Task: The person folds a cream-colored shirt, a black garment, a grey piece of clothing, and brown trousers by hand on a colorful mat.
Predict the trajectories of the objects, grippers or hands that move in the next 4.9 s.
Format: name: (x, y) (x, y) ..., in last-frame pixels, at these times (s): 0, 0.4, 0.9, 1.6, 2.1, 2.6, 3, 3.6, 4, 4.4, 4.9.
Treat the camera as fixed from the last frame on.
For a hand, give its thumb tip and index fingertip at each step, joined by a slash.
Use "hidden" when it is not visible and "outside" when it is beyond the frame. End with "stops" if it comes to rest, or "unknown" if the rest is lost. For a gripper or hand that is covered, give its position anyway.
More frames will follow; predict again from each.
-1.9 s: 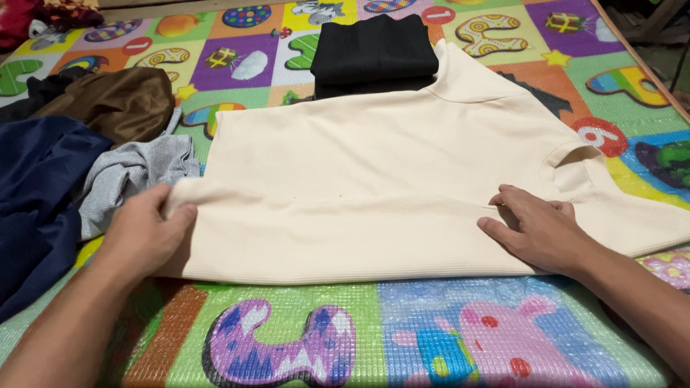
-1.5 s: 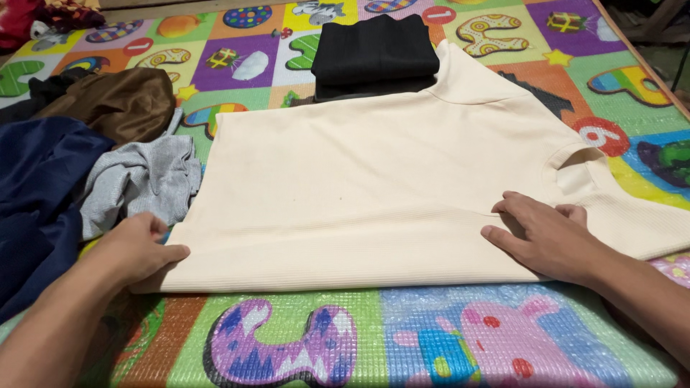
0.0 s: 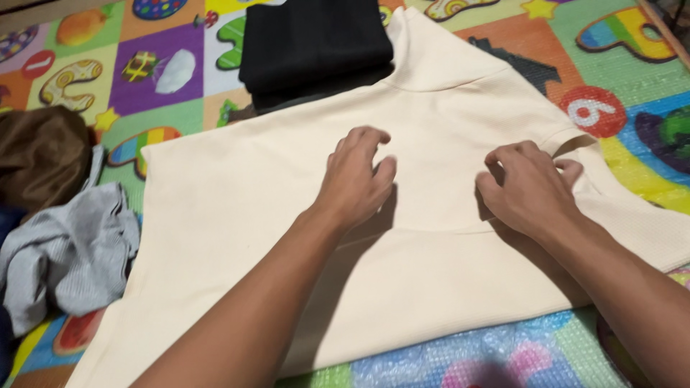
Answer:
cream-colored shirt: (372, 216) (372, 216) (397, 213) (371, 232) (376, 234) (370, 235) (377, 224) (371, 226) (367, 243) (379, 250) (379, 251)
left hand: (386, 163)/(383, 142) (402, 108)/(413, 76) (454, 103)/(428, 93) (417, 138)/(405, 159) (398, 172)/(404, 165) (404, 152)/(394, 143) (352, 144)/(329, 104) (266, 149)/(264, 133) (186, 200)/(175, 187) (161, 291)/(161, 271) (161, 283)/(160, 271)
right hand: (483, 178)/(492, 158) (455, 160)/(461, 127) (456, 137)/(469, 108) (459, 123)/(460, 111) (502, 156)/(507, 143) (498, 89)/(495, 101) (512, 95)/(535, 70) (436, 114)/(439, 89) (471, 119)/(485, 99) (511, 227)/(519, 217) (446, 173)/(450, 155)

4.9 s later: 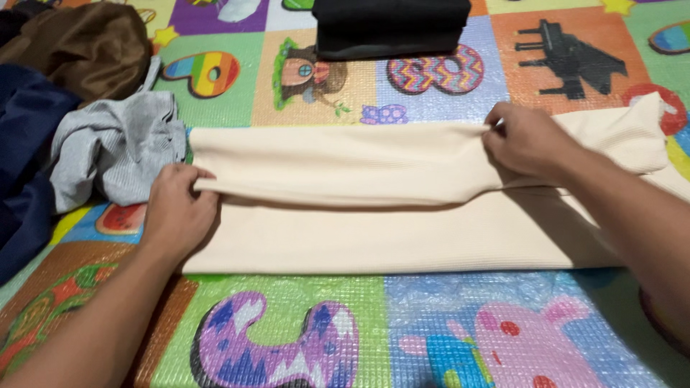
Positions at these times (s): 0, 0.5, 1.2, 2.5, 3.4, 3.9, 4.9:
cream-colored shirt: (410, 196) (415, 184) (426, 203) (412, 189) (398, 175) (400, 182) (407, 184)
left hand: (210, 188)/(209, 179) (207, 185)/(210, 176) (200, 223)/(204, 215) (248, 167)/(230, 159) (366, 151)/(346, 125) (370, 165)/(350, 137) (370, 167)/(350, 139)
right hand: (485, 134)/(490, 121) (515, 173)/(498, 151) (547, 218)/(546, 214) (426, 199)/(444, 156) (388, 163)/(398, 122) (555, 148)/(569, 133) (617, 110)/(640, 76)

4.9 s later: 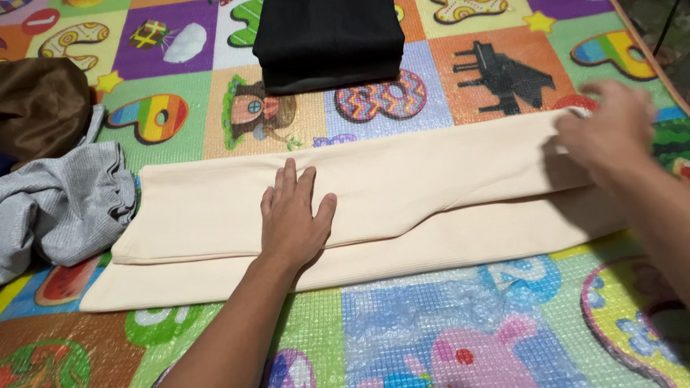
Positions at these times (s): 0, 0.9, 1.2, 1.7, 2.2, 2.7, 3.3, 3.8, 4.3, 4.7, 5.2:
cream-colored shirt: (372, 210) (357, 204) (362, 202) (362, 202) (362, 202) (362, 202) (366, 204) (425, 196) (447, 189) (458, 186) (340, 193)
left hand: (331, 198)/(310, 169) (330, 194)/(308, 164) (295, 191)/(277, 165) (243, 201)/(235, 179) (163, 208)/(145, 195) (147, 226)/(111, 208) (155, 235)/(129, 234) (337, 215)/(323, 197) (285, 222)/(287, 213) (340, 211)/(335, 224) (199, 218)/(202, 237)
right hand: (564, 126)/(582, 93) (501, 152)/(530, 119) (371, 213)/(387, 168) (370, 217)/(384, 176) (375, 216)/(389, 175) (375, 217)/(389, 175) (376, 218)/(389, 177) (393, 172)/(381, 180) (449, 168)/(447, 178) (497, 166)/(485, 176) (361, 163)/(346, 183)

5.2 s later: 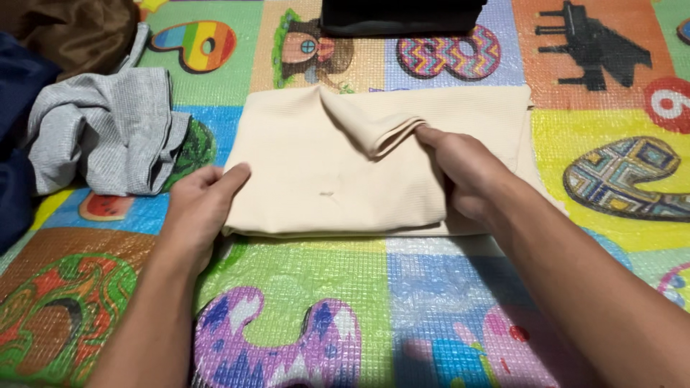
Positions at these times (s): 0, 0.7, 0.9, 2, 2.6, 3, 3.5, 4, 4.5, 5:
cream-colored shirt: (383, 161) (415, 160) (418, 155) (413, 179) (417, 181) (415, 182) (415, 183) (416, 184) (410, 184) (408, 174)
left hand: (246, 167)/(246, 188) (297, 191)/(278, 198) (294, 191)/(278, 202) (304, 238)/(283, 182) (286, 236)/(284, 188) (285, 243)/(299, 198) (288, 242)/(307, 211) (294, 226)/(317, 223) (314, 187)/(309, 194) (304, 189)/(289, 158)
right hand: (420, 127)/(399, 148) (531, 131)/(523, 158) (539, 124)/(539, 156) (466, 206)/(480, 174) (467, 208)/(478, 176) (467, 210)/(478, 178) (464, 210)/(476, 177) (464, 213)/(478, 178) (459, 210)/(474, 177) (462, 200)/(474, 173)

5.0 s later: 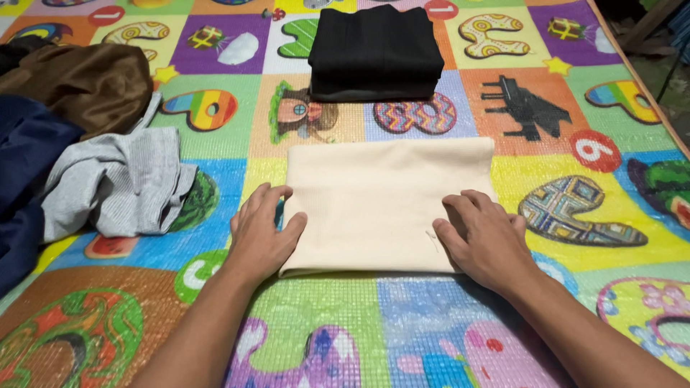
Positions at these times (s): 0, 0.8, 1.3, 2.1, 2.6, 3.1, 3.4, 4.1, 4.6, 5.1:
left hand: (302, 219)/(288, 192) (301, 220)/(287, 194) (301, 218)/(287, 194) (296, 216)/(285, 191) (298, 216)/(289, 190) (296, 217)/(288, 192) (299, 214)/(297, 187) (365, 164)/(355, 142) (329, 166)/(306, 140) (328, 165)/(306, 139)
right hand: (441, 226)/(450, 204) (439, 213)/(452, 199) (444, 213)/(454, 198) (349, 210)/(357, 173) (431, 190)/(445, 168) (421, 173)/(435, 146) (430, 173)/(447, 145) (432, 173)/(447, 144) (410, 172)/(430, 134) (408, 182)/(412, 158)

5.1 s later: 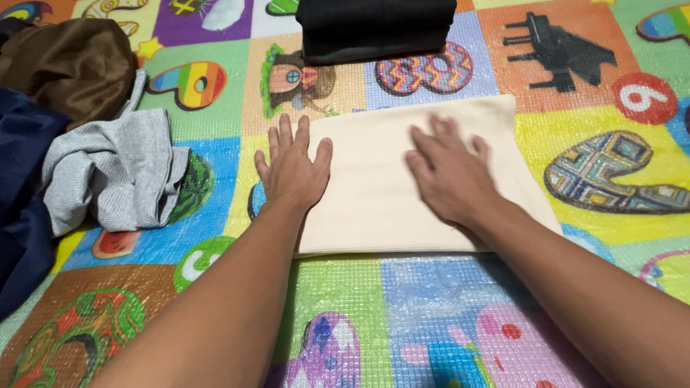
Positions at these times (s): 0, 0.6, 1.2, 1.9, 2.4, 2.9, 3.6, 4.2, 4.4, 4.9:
cream-colored shirt: (408, 177) (408, 177) (408, 177) (408, 177) (408, 179) (406, 185) (380, 142) (390, 163) (391, 163) (389, 178)
left hand: (326, 144)/(301, 117) (327, 144)/(302, 117) (325, 146)/(301, 118) (324, 146)/(300, 119) (321, 146)/(298, 120) (300, 135)/(295, 134) (292, 214)/(289, 206) (291, 220)/(265, 218) (297, 212)/(286, 204) (274, 145)/(264, 156)
right hand: (413, 157)/(417, 129) (451, 156)/(459, 131) (451, 154)/(460, 129) (448, 155)/(457, 131) (484, 123)/(487, 89) (487, 126)/(491, 121) (496, 181)/(498, 166) (404, 197)/(409, 155) (380, 219)/(389, 173) (373, 210)/(363, 193)

